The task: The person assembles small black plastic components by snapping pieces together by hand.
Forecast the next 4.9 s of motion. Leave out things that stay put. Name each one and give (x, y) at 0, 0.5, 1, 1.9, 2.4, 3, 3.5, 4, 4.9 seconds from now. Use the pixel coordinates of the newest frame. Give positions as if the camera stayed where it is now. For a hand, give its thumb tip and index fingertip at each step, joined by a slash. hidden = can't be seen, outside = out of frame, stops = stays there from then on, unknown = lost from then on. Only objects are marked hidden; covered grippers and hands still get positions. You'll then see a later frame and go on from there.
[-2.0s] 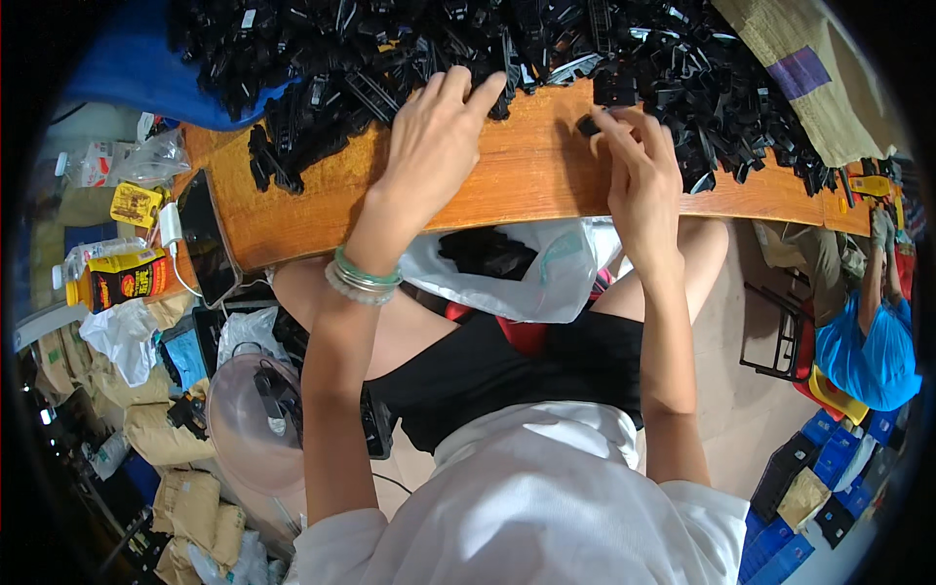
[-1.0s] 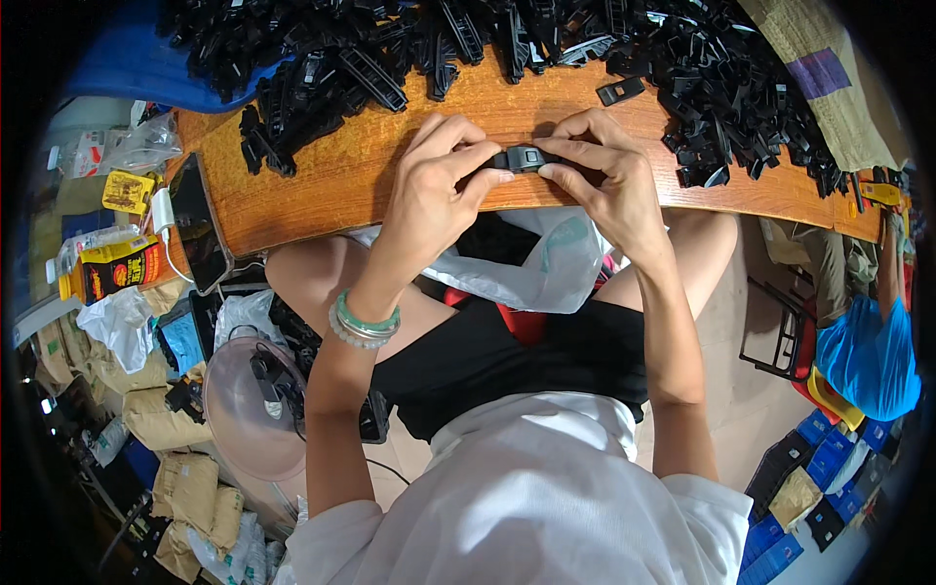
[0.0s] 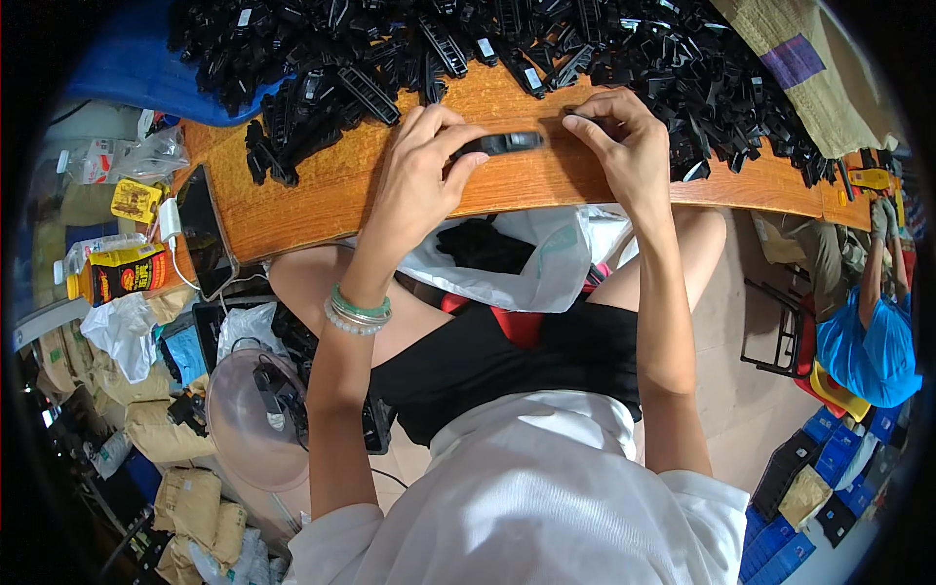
long black plastic piece: (497, 143) (497, 154) (489, 226) hidden hidden hidden hidden hidden hidden
small black plastic clip: (588, 120) (541, 153) (524, 216) hidden hidden hidden hidden hidden hidden
long black plastic piece: hidden hidden hidden (498, 156) (506, 162) (511, 174) (511, 172) (497, 174) hidden
small black plastic clip: hidden hidden hidden (609, 136) (620, 140) (592, 134) (587, 159) (527, 174) hidden
long black plastic piece: (524, 70) (524, 70) (524, 70) (524, 70) (524, 70) (524, 70) (524, 70) (524, 70) (497, 156)
small black plastic clip: hidden hidden hidden hidden hidden (565, 127) (563, 129) (563, 129) (568, 147)
left hand: (479, 157)/(478, 133) (481, 165)/(482, 141) (501, 171)/(506, 153) (475, 170)/(472, 148) (493, 174)/(481, 155) (494, 182)/(492, 159) (492, 182)/(487, 159) (496, 184)/(496, 163) (483, 168)/(477, 146)
right hand: (566, 122)/(576, 113) (540, 170)/(541, 140) (540, 217)/(531, 190) (613, 148)/(619, 123) (616, 152)/(628, 122) (584, 136)/(577, 111) (598, 163)/(602, 141) (544, 189)/(541, 162) (575, 149)/(564, 136)

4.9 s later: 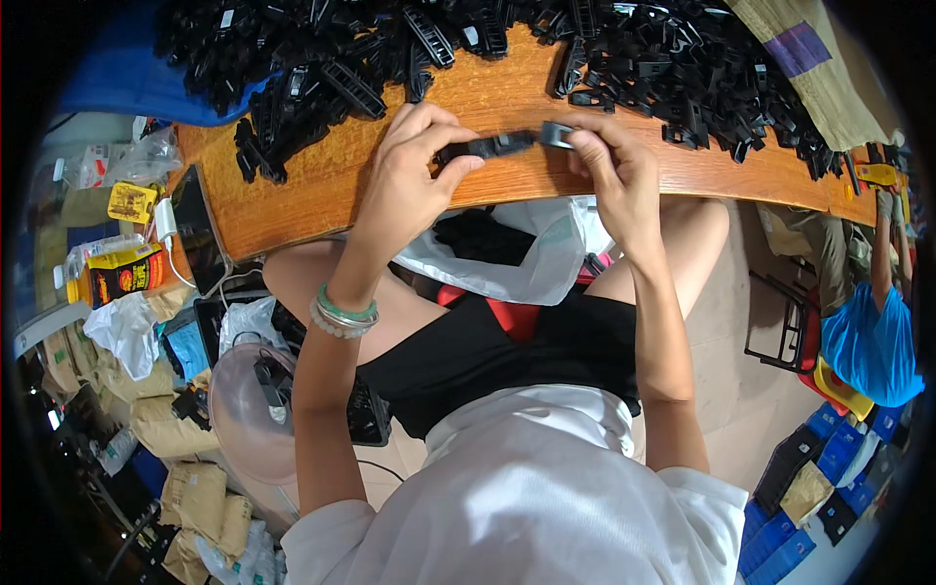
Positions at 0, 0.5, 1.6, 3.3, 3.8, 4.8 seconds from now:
long black plastic piece: (487, 146) (474, 161) hidden hidden hidden hidden
small black plastic clip: (562, 136) (511, 157) hidden hidden hidden hidden
long black plastic piece: hidden hidden hidden (523, 115) (501, 119) hidden
small black plastic clip: hidden hidden hidden (566, 117) (542, 120) hidden
left hand: (474, 159)/(467, 137) (487, 177)/(482, 149) (537, 140)/(551, 106) (501, 118)/(512, 92) (518, 129)/(523, 86) (499, 114)/(492, 102)
right hand: (569, 138)/(557, 124) (525, 178)/(515, 150) (600, 166)/(609, 142) (571, 133)/(569, 102) (554, 145)/(548, 117) (611, 122)/(617, 111)

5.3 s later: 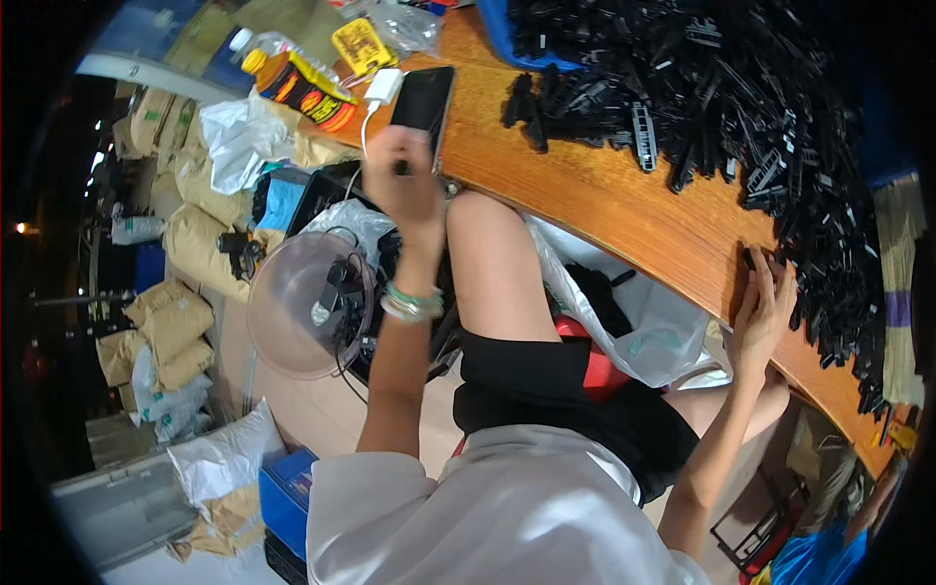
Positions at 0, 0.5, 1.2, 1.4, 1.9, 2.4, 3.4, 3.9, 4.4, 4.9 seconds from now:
long black plastic frame piece: (401, 158) (412, 60) (452, 45) stops
long black plastic piece: hidden hidden (676, 161) (682, 152) (686, 205) (688, 220) hidden hidden hidden hidden
small black plastic clip: (750, 259) (751, 257) (743, 253) (746, 252) (748, 257) (711, 236) hidden hidden hidden hidden
long black plastic piece: hidden hidden hidden hidden (702, 167) (702, 167) (700, 190) (687, 224) (675, 244) hidden
small black plastic clip: hidden hidden hidden hidden hidden hidden (774, 257) (713, 248) (694, 260) hidden
left hand: (426, 137)/(420, 134) (404, 71)/(397, 67) (655, 196)/(661, 188) (681, 188)/(681, 170) (679, 240)/(687, 229) (671, 224)/(683, 206) (688, 200)/(711, 193) (678, 217)/(683, 191) (678, 228)/(686, 201) (653, 176)/(663, 163)
right hand: (757, 275)/(755, 247) (760, 271)/(757, 245) (747, 271)/(752, 245) (747, 271)/(760, 244) (743, 270)/(761, 254) (712, 251)/(720, 229) (771, 273)/(779, 245) (711, 265)/(724, 250) (688, 277)/(702, 257) (780, 306)/(787, 302)

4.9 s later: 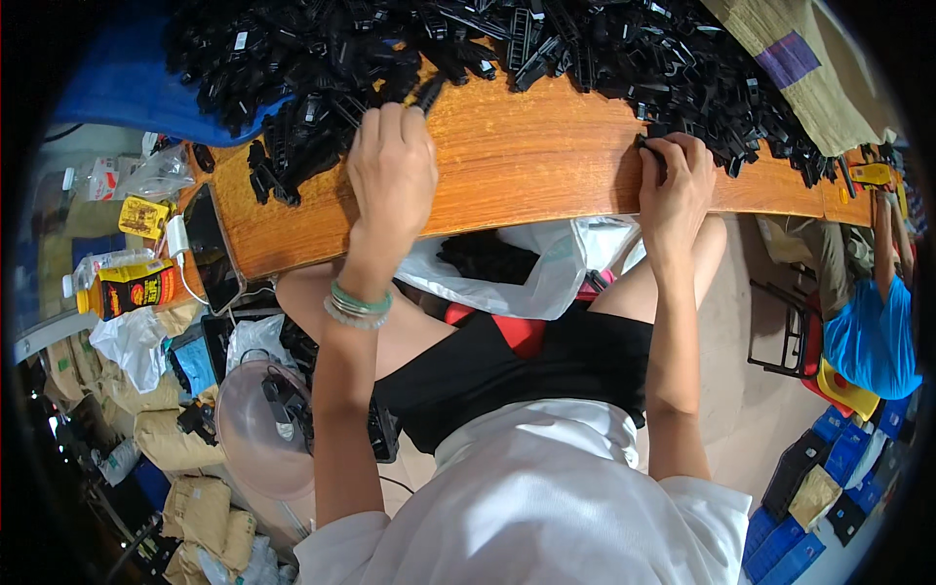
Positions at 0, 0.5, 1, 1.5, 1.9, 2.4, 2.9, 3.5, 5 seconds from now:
long black plastic piece: (424, 97) (479, 131) (504, 148) (503, 153) (500, 153) (515, 163) (501, 239) hidden hidden
small black plastic clip: (649, 148) (584, 136) (541, 158) (542, 170) (530, 164) (554, 178) (537, 247) hidden hidden
left hand: (421, 134)/(419, 116) (471, 146)/(477, 118) (483, 158)/(485, 118) (467, 159)/(481, 124) (470, 155)/(485, 127) (477, 166)/(499, 136) (436, 162)/(447, 121) (462, 162)/(456, 134) (499, 182)/(491, 168)
right hand: (647, 153)/(652, 145) (592, 128)/(577, 111) (535, 177)/(547, 149) (537, 190)/(552, 164) (524, 185)/(540, 160) (549, 201)/(563, 178) (538, 253)/(546, 224) (593, 121)/(601, 104) (582, 121)/(579, 94)

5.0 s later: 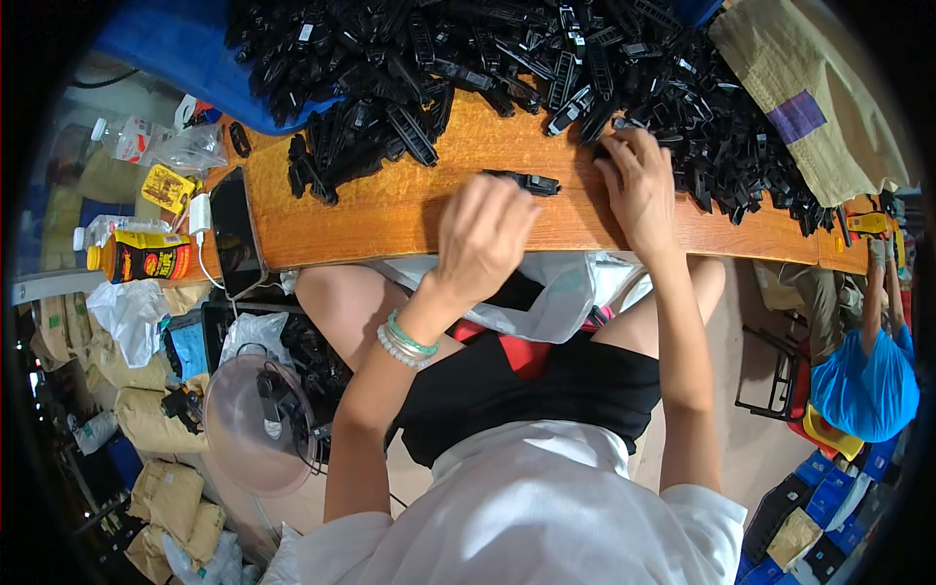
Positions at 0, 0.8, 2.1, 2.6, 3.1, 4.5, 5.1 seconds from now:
long black plastic frame piece: (240, 139) (240, 139) (232, 119) (150, 281) (153, 281) hidden hidden
small black plastic clip: (617, 135) (571, 188) hidden hidden hidden hidden hidden
pile of long black plastic pieces: (421, 61) (421, 61) (421, 61) (421, 61) (421, 61) (427, 28) (408, 12)
left hand: (528, 209)/(524, 196) (507, 195)/(506, 176) (257, 124)/(241, 115) (152, 275)/(144, 286) (168, 284)/(166, 280) (394, 149)/(341, 109) (540, 249)/(555, 177)
right hand: (607, 162)/(608, 137) (569, 197)/(568, 174) (560, 293)/(553, 279) (510, 311)/(503, 298) (773, 551)/(802, 486) unknown

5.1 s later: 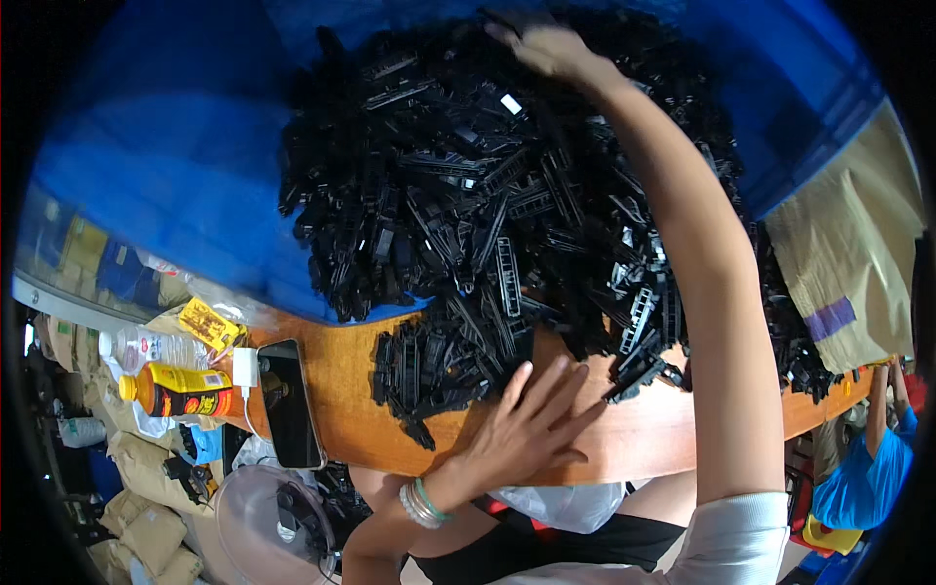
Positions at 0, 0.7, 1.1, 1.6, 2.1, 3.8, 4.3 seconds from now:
pile of long black plastic pieces: (475, 205) (465, 295) (494, 337) (531, 366) (517, 362) (510, 364) (510, 364)
long black plastic piece: hidden hidden hidden hidden hidden (558, 422) (561, 451)
small black plastic clip: hidden hidden hidden hidden hidden (700, 404) (654, 447)
left hand: (577, 463)/(601, 408) (588, 456)/(628, 430) (579, 440)/(617, 422) (589, 479)/(628, 459) (598, 493)/(631, 466) (543, 432)/(569, 418) (544, 451)/(568, 456)
right hand: (478, 35)/(492, 5) (443, 86)/(489, 88) (519, 79)/(515, 82) (696, 412)/(714, 387) (735, 352)/(756, 326) (692, 413)/(705, 407) (648, 455)/(665, 439)

